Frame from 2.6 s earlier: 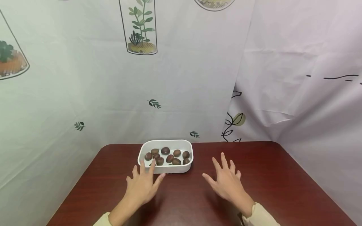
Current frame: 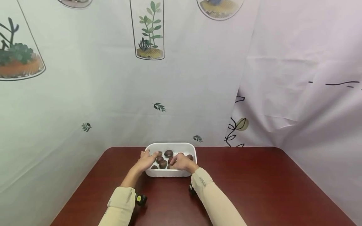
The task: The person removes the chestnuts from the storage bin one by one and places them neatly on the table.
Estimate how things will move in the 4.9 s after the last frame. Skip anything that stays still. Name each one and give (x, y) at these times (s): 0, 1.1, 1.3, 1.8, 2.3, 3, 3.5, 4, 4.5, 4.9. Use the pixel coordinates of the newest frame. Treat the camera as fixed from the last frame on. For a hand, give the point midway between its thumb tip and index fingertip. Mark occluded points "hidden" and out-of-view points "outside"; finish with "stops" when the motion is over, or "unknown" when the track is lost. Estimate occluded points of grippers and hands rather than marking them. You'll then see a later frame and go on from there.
brown chestnut: hidden (203, 153) (208, 159) (208, 167) stops
brown chestnut: (163, 164) (163, 164) (163, 164) (163, 164) (163, 164) (163, 164) (163, 165) (163, 165) (163, 166) (179, 158)
left hand: (149, 152) (149, 155) (149, 155) (149, 155) (150, 159) stops
right hand: (167, 170) (200, 154) (205, 161) (206, 167) (200, 155) (156, 168) (154, 173) (154, 172) (156, 171) (173, 160)

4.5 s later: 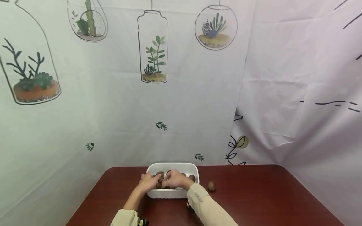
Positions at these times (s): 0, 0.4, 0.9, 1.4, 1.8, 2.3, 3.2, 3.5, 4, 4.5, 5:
brown chestnut: (166, 183) (182, 175) (205, 172) (220, 182) (222, 186) stops
right hand: (159, 188) (176, 176) (200, 174) (216, 182) (218, 187) (216, 178) (172, 184) (170, 187) (174, 191) (177, 191) (173, 194)

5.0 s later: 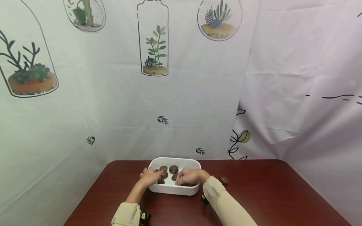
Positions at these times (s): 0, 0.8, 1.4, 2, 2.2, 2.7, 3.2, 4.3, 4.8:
brown chestnut: hidden (195, 169) (216, 168) (230, 174) (231, 176) stops
right hand: (174, 189) (191, 170) (212, 168) (228, 176) (229, 177) (230, 179) (230, 177) (185, 168) (176, 173)

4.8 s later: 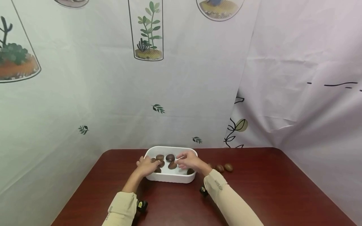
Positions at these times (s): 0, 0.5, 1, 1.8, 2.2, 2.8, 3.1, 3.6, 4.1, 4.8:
brown chestnut: (173, 165) (173, 165) (173, 165) (171, 165) (171, 165) (167, 167) (164, 168) (164, 167) (164, 168) (175, 165)
right hand: (172, 163) (168, 165) (169, 167) (170, 166) (171, 163) (163, 167) (161, 167) (158, 173) (157, 172) (171, 166)

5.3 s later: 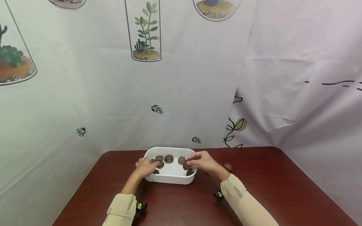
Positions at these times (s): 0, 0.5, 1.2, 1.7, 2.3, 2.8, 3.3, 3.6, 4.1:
brown chestnut: (187, 164) (202, 169) (211, 177) stops
right hand: (185, 164) (201, 169) (209, 177) (211, 176) (204, 169) (193, 163) (179, 168) (175, 168) (167, 170)

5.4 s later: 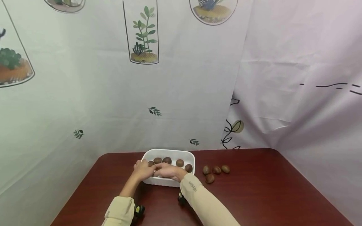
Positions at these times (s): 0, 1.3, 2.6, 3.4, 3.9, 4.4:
brown chestnut: hidden hidden hidden (156, 165) (167, 163) (190, 169)
left hand: (150, 169) (148, 165) (147, 163) stops
right hand: (147, 177) (144, 176) (144, 175) (151, 169) (163, 167) (189, 172)

